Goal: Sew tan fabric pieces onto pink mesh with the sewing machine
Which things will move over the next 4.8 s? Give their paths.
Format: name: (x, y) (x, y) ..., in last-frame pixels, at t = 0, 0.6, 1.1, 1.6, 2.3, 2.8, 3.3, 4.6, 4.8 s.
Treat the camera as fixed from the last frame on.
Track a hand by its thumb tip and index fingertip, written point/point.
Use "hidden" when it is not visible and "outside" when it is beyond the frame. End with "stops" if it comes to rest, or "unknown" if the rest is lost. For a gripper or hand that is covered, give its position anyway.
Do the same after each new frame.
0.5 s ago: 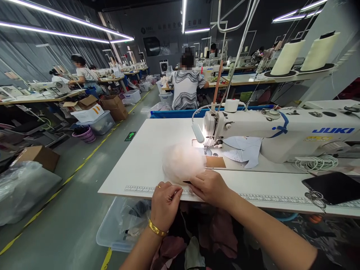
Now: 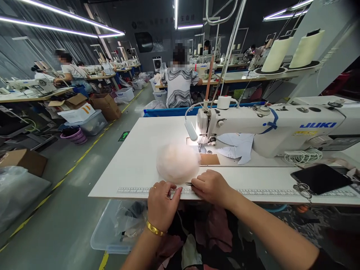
orange thread snips with black blades: (191, 184) (188, 187) (186, 188) (184, 189) (185, 182) (188, 181) (184, 181) (183, 185) (179, 188)
left hand: (179, 187)/(176, 190) (175, 192)/(178, 195) (177, 194)/(178, 194) (179, 192)/(178, 194) (181, 186)/(182, 189) (176, 186)/(177, 190) (175, 183)/(178, 186) (161, 180)/(160, 176) (163, 178)/(165, 177)

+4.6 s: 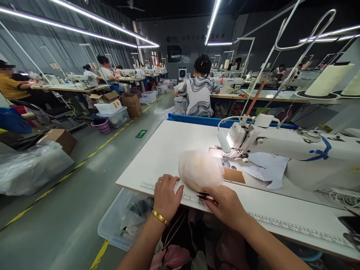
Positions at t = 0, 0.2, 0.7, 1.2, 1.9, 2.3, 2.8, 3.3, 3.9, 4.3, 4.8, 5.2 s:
orange thread snips with black blades: (206, 197) (201, 198) (197, 197) (192, 192) (191, 193) (203, 187) (206, 181) (204, 182) (187, 175) (199, 177) (205, 170) (205, 173)
left hand: (180, 185)/(180, 180) (182, 183)/(184, 182) (177, 193)/(176, 196) (180, 185)/(181, 189) (176, 183)/(177, 191) (183, 178)/(184, 172) (178, 170)/(182, 169) (184, 172)/(183, 177) (184, 175)/(183, 179) (167, 170)/(163, 176) (186, 178)/(186, 177) (184, 174)/(184, 176)
right hand: (208, 195)/(203, 193) (204, 196)/(199, 197) (198, 197)/(194, 194) (195, 193)/(193, 194) (192, 192)/(190, 193) (202, 188)/(202, 181) (208, 183)/(203, 178) (206, 184)/(202, 179) (188, 175)/(194, 184) (196, 180)/(198, 170) (200, 172)/(201, 174) (197, 178)/(199, 170)

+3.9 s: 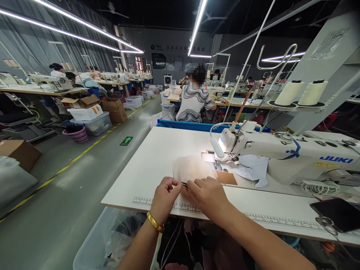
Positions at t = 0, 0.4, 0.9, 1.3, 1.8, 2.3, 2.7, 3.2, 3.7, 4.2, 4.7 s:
pale pink mesh fabric: (193, 174) (193, 174) (193, 175) (193, 174) (193, 174) (197, 174) (196, 174) (197, 174) (199, 172) stops
orange thread snips with black blades: (186, 184) (197, 185) (202, 177) (202, 180) (203, 178) (203, 176) (215, 179) (213, 184) (218, 177) (224, 191) (222, 184)
left hand: (182, 184)/(181, 188) (164, 181)/(159, 188) (184, 187)/(184, 186) (182, 183)/(182, 185) (183, 187)/(186, 182) (183, 178)/(184, 175) (189, 189)/(193, 187) (190, 180)/(189, 183) (189, 180)/(188, 183) (188, 179)/(188, 182) (209, 194)/(207, 192)
right hand: (187, 184)/(194, 192) (194, 188)/(195, 177) (198, 179)/(199, 181) (195, 186)/(196, 177) (200, 180)/(204, 184) (198, 179)/(206, 183) (206, 185)/(205, 174) (210, 187)/(208, 185) (211, 177)/(210, 183) (213, 193)/(213, 182) (216, 183)/(217, 188)

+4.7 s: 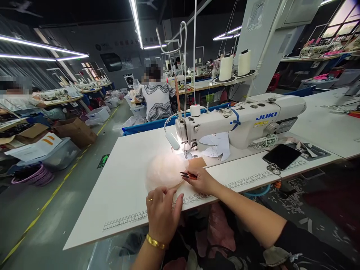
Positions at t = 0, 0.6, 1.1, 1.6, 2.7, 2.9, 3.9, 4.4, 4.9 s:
orange thread snips with black blades: (189, 175) (190, 169) (189, 171) (191, 190) (183, 192) (182, 192) (186, 195) stops
left hand: (177, 192)/(175, 190) (184, 179)/(183, 179) (177, 191)/(179, 190) (175, 200)/(177, 198) (176, 197)/(177, 197) (176, 197)/(178, 196) (175, 201)/(177, 200) (176, 200)/(178, 201) (177, 201)/(179, 203)
right hand: (183, 178)/(186, 181) (182, 171)/(188, 177) (182, 173)/(188, 178) (190, 194)/(189, 190) (184, 194)/(186, 194) (183, 194)/(188, 195) (187, 197)/(184, 196) (184, 197)/(188, 199) (184, 197)/(186, 198)

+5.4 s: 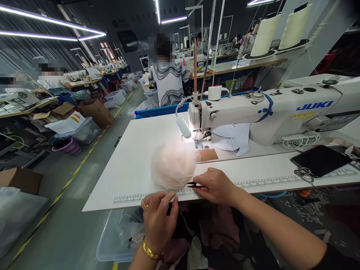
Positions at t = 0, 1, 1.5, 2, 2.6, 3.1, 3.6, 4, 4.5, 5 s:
orange thread snips with black blades: (194, 184) (188, 182) (186, 182) (186, 176) (187, 177) (190, 189) (191, 185) (200, 181) (197, 175) (198, 177)
left hand: (173, 196)/(175, 193) (171, 191)/(175, 187) (171, 192)/(175, 192) (174, 187)/(172, 187) (176, 189)/(177, 191) (182, 195)/(184, 197) (183, 197)/(185, 205) (183, 180)/(188, 177) (185, 176)/(188, 177) (184, 180)/(188, 179)
right hand: (195, 187)/(195, 186) (189, 186)/(191, 186) (187, 182)/(189, 184) (184, 179)/(186, 178) (184, 180)/(188, 179) (192, 191)/(195, 193) (192, 187)/(192, 186) (198, 184)/(200, 182) (196, 178)/(198, 176) (197, 180)/(199, 178)

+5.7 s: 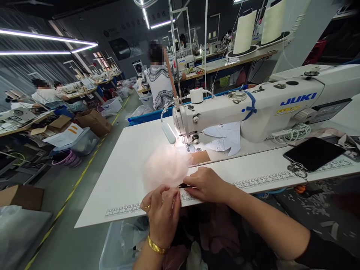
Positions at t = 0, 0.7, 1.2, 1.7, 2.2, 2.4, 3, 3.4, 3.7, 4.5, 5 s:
orange thread snips with black blades: (185, 185) (189, 183) (189, 190) (187, 186) (186, 176) (188, 175) (185, 179) (178, 177) (193, 181) (183, 171) (187, 171)
left hand: (174, 193)/(178, 191) (181, 210)/(183, 218) (161, 193)/(166, 188) (159, 178)/(162, 180) (168, 190)/(173, 182) (166, 182)/(169, 181) (161, 175)/(163, 177) (161, 175)/(163, 175) (162, 175)/(164, 175) (162, 174)/(164, 176) (159, 172)/(160, 173)
right hand: (186, 189)/(191, 188) (188, 187)/(192, 186) (190, 194)/(194, 193) (188, 189)/(190, 188) (187, 179)/(188, 177) (187, 178)/(188, 174) (182, 184)/(184, 178) (180, 180)/(180, 183) (187, 191)/(189, 183) (180, 173)/(186, 177) (184, 174)/(186, 173)

